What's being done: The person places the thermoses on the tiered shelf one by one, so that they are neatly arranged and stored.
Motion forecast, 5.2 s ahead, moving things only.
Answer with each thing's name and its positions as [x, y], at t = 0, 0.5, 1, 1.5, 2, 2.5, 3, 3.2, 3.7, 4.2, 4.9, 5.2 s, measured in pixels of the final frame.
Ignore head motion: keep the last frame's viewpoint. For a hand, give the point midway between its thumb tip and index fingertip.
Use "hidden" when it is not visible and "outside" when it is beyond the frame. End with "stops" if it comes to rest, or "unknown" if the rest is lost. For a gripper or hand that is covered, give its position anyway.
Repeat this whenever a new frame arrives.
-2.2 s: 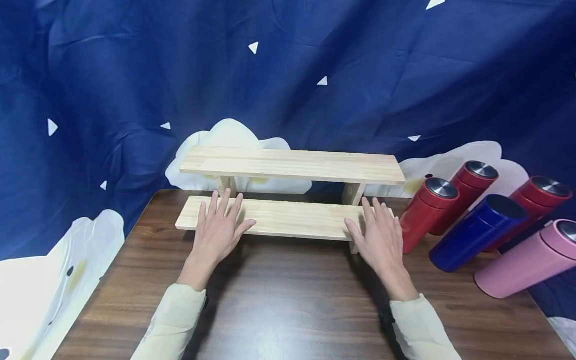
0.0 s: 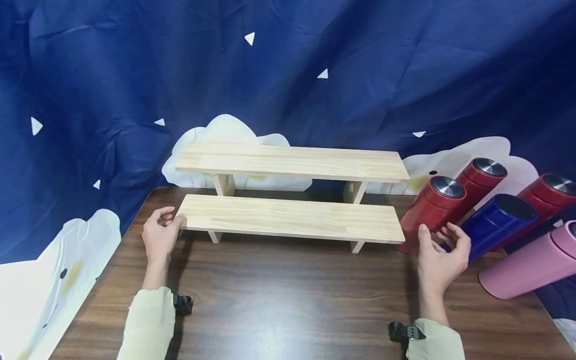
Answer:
red thermos with silver lid: [429, 211] [429, 211] [429, 211] [430, 210] [431, 210] [434, 208] [441, 199] [444, 194] [446, 189] [441, 187] [422, 181] [414, 181]
right hand: [442, 223] [439, 222] [429, 225] [424, 225] [423, 226] [427, 223] [433, 214] [435, 211] [437, 204] [430, 201] [412, 195] [404, 193]

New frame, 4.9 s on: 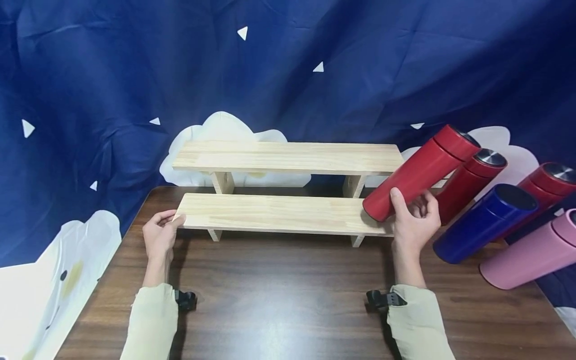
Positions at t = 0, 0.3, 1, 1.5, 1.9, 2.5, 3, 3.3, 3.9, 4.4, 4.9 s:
red thermos with silver lid: [420, 174] [413, 174] [397, 161] [383, 155] [374, 148] [351, 138] [339, 129] [334, 122] [311, 113] [295, 109] [280, 108]
right hand: [411, 188] [403, 187] [389, 175] [375, 170] [366, 163] [348, 154] [336, 145] [331, 138] [313, 130] [299, 123] [287, 121]

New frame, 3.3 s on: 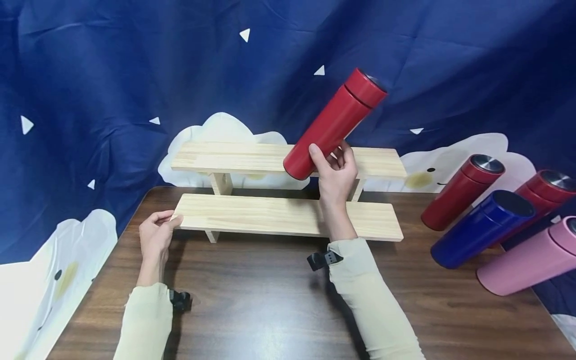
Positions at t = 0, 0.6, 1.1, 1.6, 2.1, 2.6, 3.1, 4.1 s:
red thermos with silver lid: [334, 125] [311, 115] [296, 111] [281, 111] [272, 109] stops
right hand: [331, 141] [313, 132] [300, 125] [287, 123] [281, 122] [279, 123] [280, 128] [317, 142]

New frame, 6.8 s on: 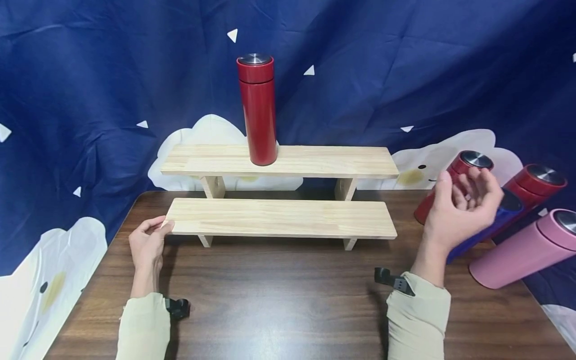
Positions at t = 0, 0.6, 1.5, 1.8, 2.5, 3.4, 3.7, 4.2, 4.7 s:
blue thermos: [476, 231] [476, 231] [476, 231] [476, 231] [473, 221] [471, 216] [465, 206] [460, 192] [450, 182]
right hand: [468, 171] [516, 183] [495, 212] [482, 221] [465, 232] [457, 230] [451, 220] [442, 208] [433, 198]

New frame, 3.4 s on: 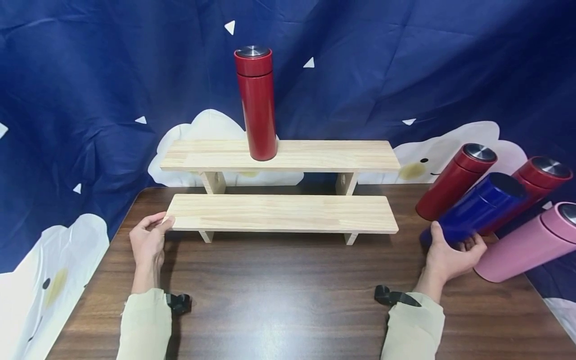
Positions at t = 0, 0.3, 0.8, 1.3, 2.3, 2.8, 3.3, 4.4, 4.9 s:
blue thermos: [473, 211] [468, 200] [462, 186] [451, 176] [437, 155] [427, 145] [411, 132] [365, 114] [342, 105]
right hand: [459, 224] [454, 214] [445, 203] [435, 193] [423, 173] [412, 165] [396, 154] [357, 140] [338, 130]

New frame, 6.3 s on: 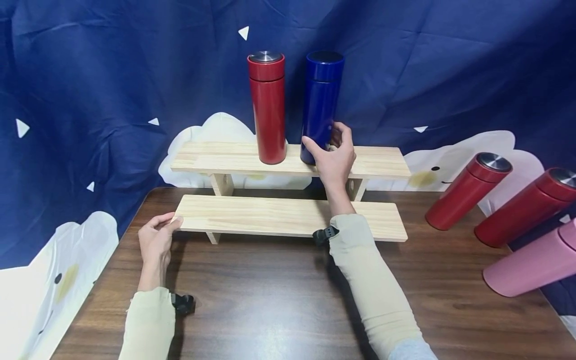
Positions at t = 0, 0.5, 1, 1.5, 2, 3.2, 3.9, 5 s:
right hand: [325, 129] [325, 129] [324, 129] [338, 137] [386, 149] [471, 198] [467, 206] [462, 202]

